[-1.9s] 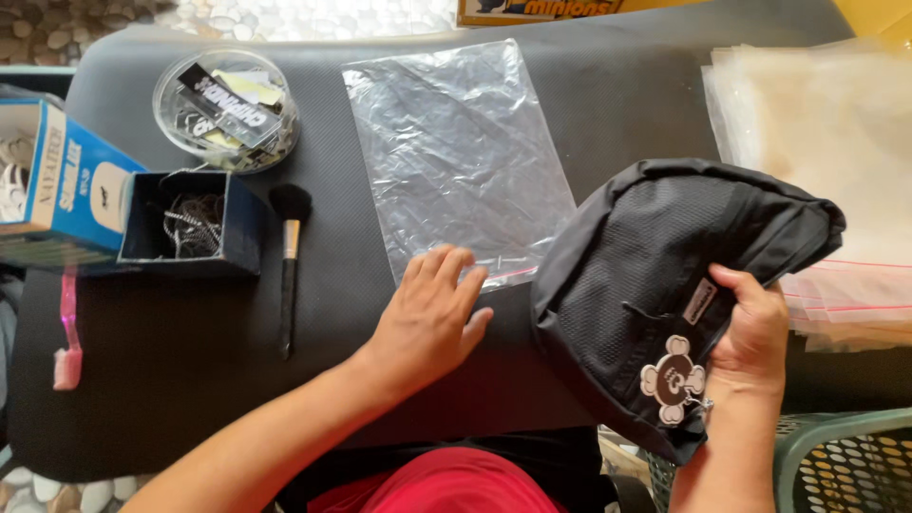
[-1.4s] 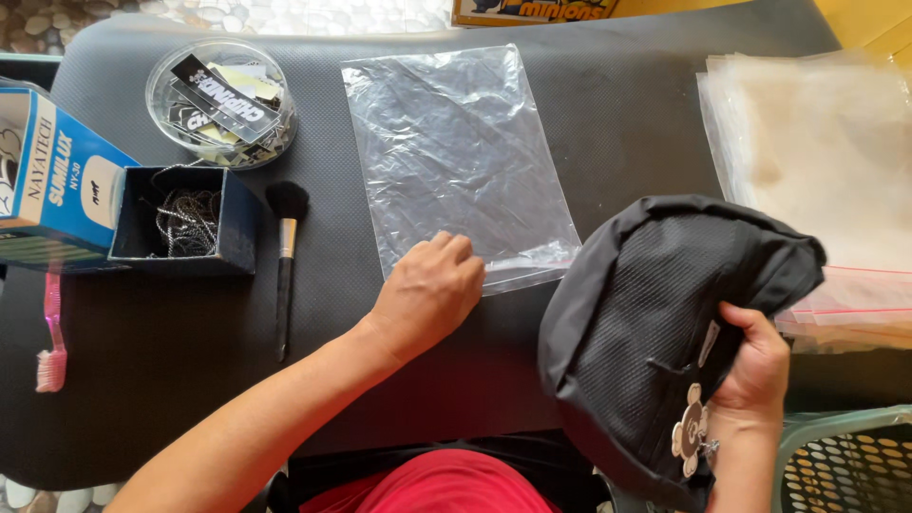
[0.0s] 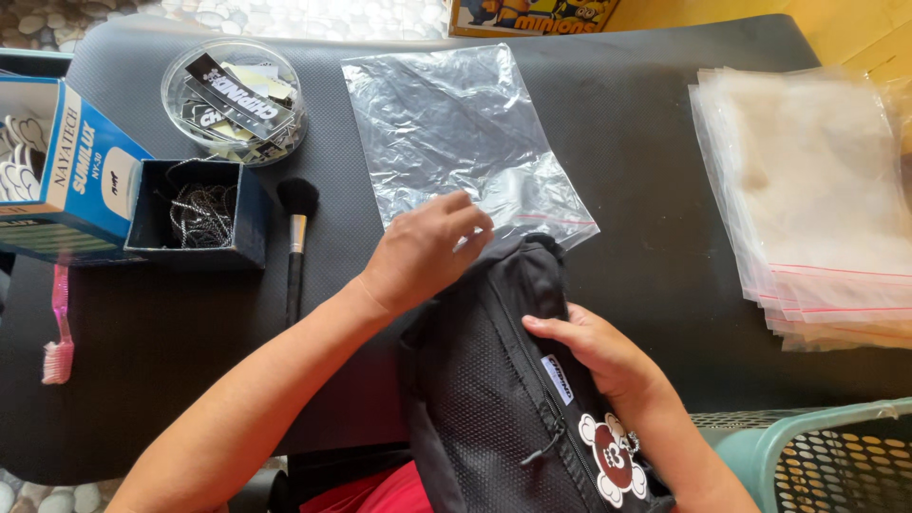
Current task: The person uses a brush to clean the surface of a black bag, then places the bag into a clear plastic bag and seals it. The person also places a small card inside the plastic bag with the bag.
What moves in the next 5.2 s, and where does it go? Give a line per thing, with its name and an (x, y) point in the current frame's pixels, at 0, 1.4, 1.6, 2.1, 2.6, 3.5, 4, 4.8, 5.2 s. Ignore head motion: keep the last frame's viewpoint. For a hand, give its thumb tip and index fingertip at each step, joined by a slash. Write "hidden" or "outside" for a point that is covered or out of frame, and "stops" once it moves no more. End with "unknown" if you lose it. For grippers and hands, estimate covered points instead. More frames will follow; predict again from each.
black zippered pouch with skull tag: (506, 392) (502, 296) (502, 296) (499, 299) (504, 323) (532, 254) (511, 231) (489, 205) (502, 195)
clear plastic zip bag: (459, 154) (471, 164) (470, 159) (475, 160) (478, 162) (482, 157) (479, 164) (472, 161) (490, 157)
left hand: (485, 235)/(483, 231) (460, 274)/(475, 272) (462, 272)/(476, 270) (449, 258)/(454, 262) (445, 264)/(444, 252) (458, 263)/(461, 264) (410, 247)/(387, 221) (416, 263)/(418, 251) (416, 274)/(433, 275)
right hand: (518, 322)/(518, 324) (628, 321)/(636, 320) (551, 466)/(536, 494) (525, 426)/(491, 435) (560, 448)/(528, 458) (590, 348)/(577, 335) (557, 321)/(555, 319) (536, 282)/(521, 280) (536, 282)/(531, 263)

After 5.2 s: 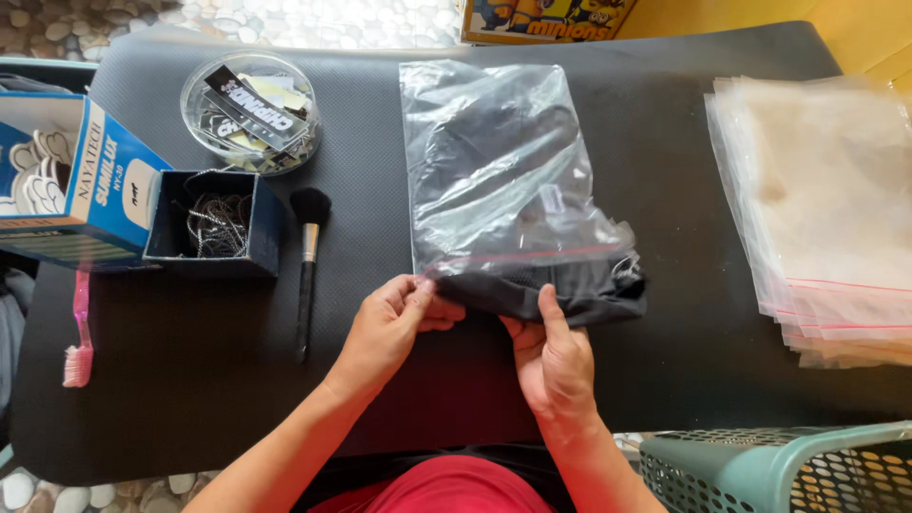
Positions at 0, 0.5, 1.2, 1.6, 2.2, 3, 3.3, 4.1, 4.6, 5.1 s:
black zippered pouch with skull tag: (513, 207) (510, 208) (487, 194) (489, 195) (491, 195) (484, 195) (490, 195) (482, 202) (490, 199) (496, 200)
clear plastic zip bag: (502, 168) (501, 164) (477, 183) (480, 180) (480, 182) (478, 181) (482, 182) (480, 187) (489, 192) (495, 195)
left hand: (427, 284)/(443, 284) (426, 273)/(418, 251) (454, 304)/(436, 275) (512, 274)/(515, 249) (551, 243)/(545, 249) (559, 224)/(546, 224) (560, 257)/(561, 260) (559, 232)/(561, 237) (573, 275)/(583, 263) (598, 254)/(602, 261)
right hand: (547, 293)/(541, 273) (544, 295)/(538, 277) (521, 283)/(501, 282) (638, 289)/(643, 229) (618, 288)/(611, 280) (536, 308)/(536, 282) (549, 295)/(565, 285) (567, 304)/(586, 278) (561, 298)/(561, 293) (583, 294)/(586, 263)

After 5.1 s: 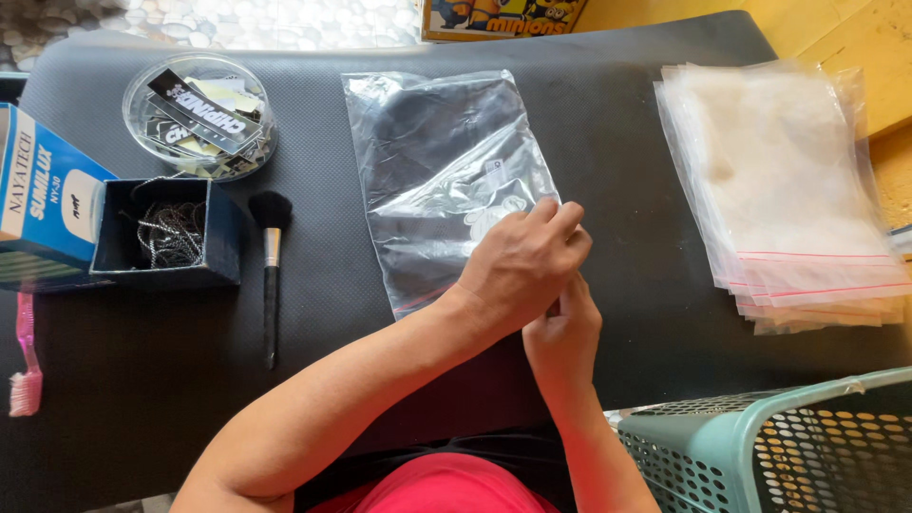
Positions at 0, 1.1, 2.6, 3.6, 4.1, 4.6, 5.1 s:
black zippered pouch with skull tag: (456, 192) (456, 185) (433, 185) stops
clear plastic zip bag: (456, 188) (457, 184) (431, 182) (436, 193) stops
left hand: (559, 240)/(563, 246) (446, 298)/(449, 280) (438, 267)/(441, 262) (522, 269)/(550, 247) (519, 305)/(511, 258) (420, 295)/(392, 243) (424, 297)/(396, 235)
right hand: (548, 280)/(550, 250) (517, 285)/(507, 285) (527, 271)/(541, 245) (564, 256)/(565, 250) (546, 298)/(536, 281) (509, 285)/(512, 251) (481, 294)/(492, 247)

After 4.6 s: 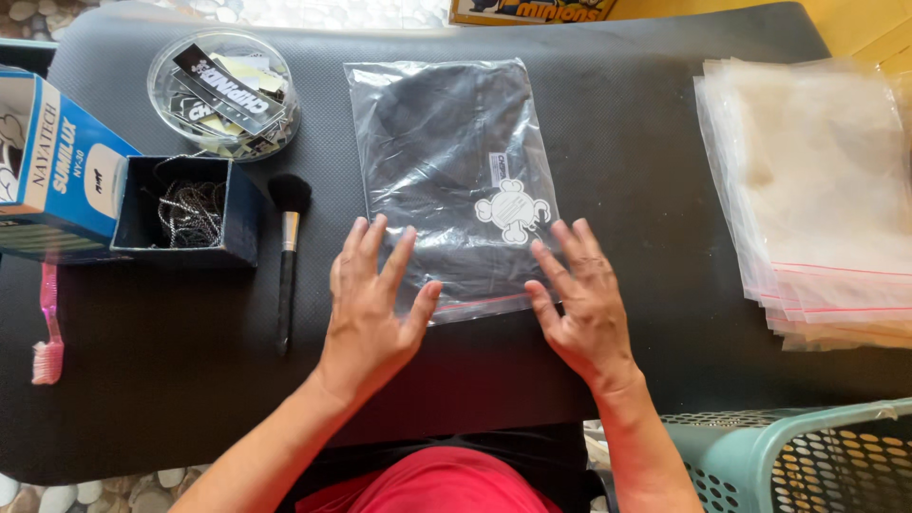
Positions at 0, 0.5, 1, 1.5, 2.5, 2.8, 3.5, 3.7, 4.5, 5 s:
black card with bold white lettering: (228, 88) (228, 88) (228, 88) (228, 88) (233, 58) (259, 40) (499, 371) (487, 329) (458, 256) (445, 226)
left hand: (438, 288)/(412, 233) (440, 289)/(416, 225) (439, 291)/(412, 223) (436, 290)/(408, 226) (437, 295)/(407, 228) (438, 312)/(424, 265) (440, 270)/(434, 271) (429, 268)/(429, 268) (432, 291)/(430, 291) (428, 297)/(422, 296)
right hand: (529, 283)/(534, 248) (499, 290)/(513, 242) (499, 268)/(517, 234) (265, 98)/(284, 94) (245, 63)/(270, 74) (288, 41)/(305, 34) (529, 376)/(503, 365) (498, 325)/(482, 308) (460, 276)/(461, 244) (446, 244)/(450, 201)

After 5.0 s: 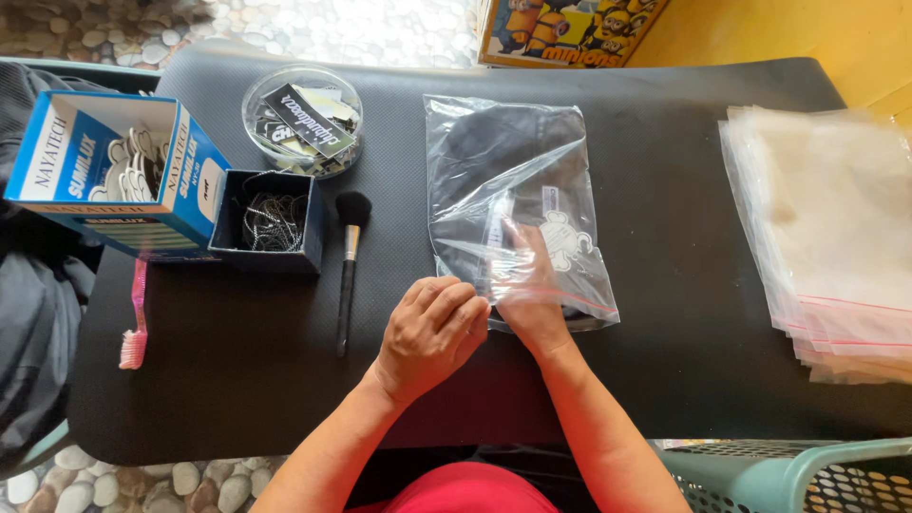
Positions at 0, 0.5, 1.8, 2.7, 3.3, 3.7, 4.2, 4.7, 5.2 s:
black zippered pouch with skull tag: (513, 207) (513, 207) (513, 207) (513, 207) (513, 207) (513, 207) (526, 218) (545, 214) (546, 210)
clear plastic zip bag: (516, 211) (517, 206) (532, 223) (538, 223) (538, 223) (537, 224) (535, 223) (559, 219) (563, 213)
black card with bold white lettering: (499, 242) (500, 238) (497, 211) (504, 211) (504, 211) (504, 211) (503, 209) (523, 205) (518, 206)
left hand: (488, 304)/(482, 304) (490, 313)/(485, 310) (446, 223)/(435, 200) (495, 347)/(502, 306) (467, 344)/(462, 334) (526, 353)/(534, 332) (557, 341)/(557, 329) (592, 301)/(593, 301) (594, 279)/(587, 288)
right hand: (493, 260)/(500, 221) (483, 249)/(503, 218) (493, 244)/(506, 248) (578, 352)/(603, 326) (646, 325)/(636, 327) (615, 327)/(617, 320) (618, 329)/(619, 314) (649, 318)/(648, 303) (633, 292)/(638, 290)

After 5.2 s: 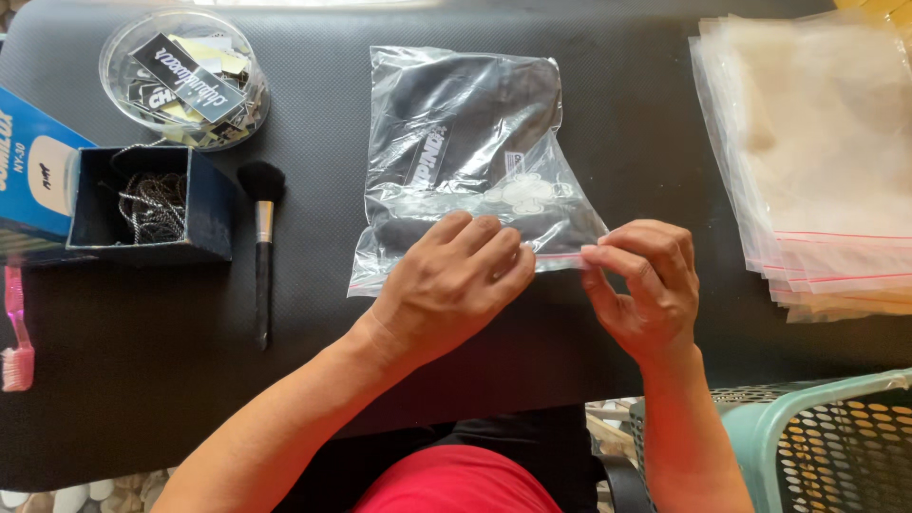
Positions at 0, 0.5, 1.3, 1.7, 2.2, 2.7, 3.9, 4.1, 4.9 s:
black zippered pouch with skull tag: (473, 164) (479, 180) (469, 188) (473, 191) stops
clear plastic zip bag: (473, 168) (475, 183) (465, 194) (467, 196) (462, 200) (455, 200) stops
black card with bold white lettering: (426, 164) (435, 169) (430, 181) stops
left hand: (522, 245)/(516, 255) (429, 308)/(436, 306) (370, 314)/(361, 298) (397, 328)/(404, 337) (391, 338)/(407, 333) (394, 334)/(406, 351) stops
right hand: (581, 251)/(585, 249) (576, 312)/(573, 312) (582, 303)/(587, 281) (590, 311)/(594, 299) (448, 337)/(427, 340) (437, 333)/(425, 340) (425, 331)/(422, 351) stops

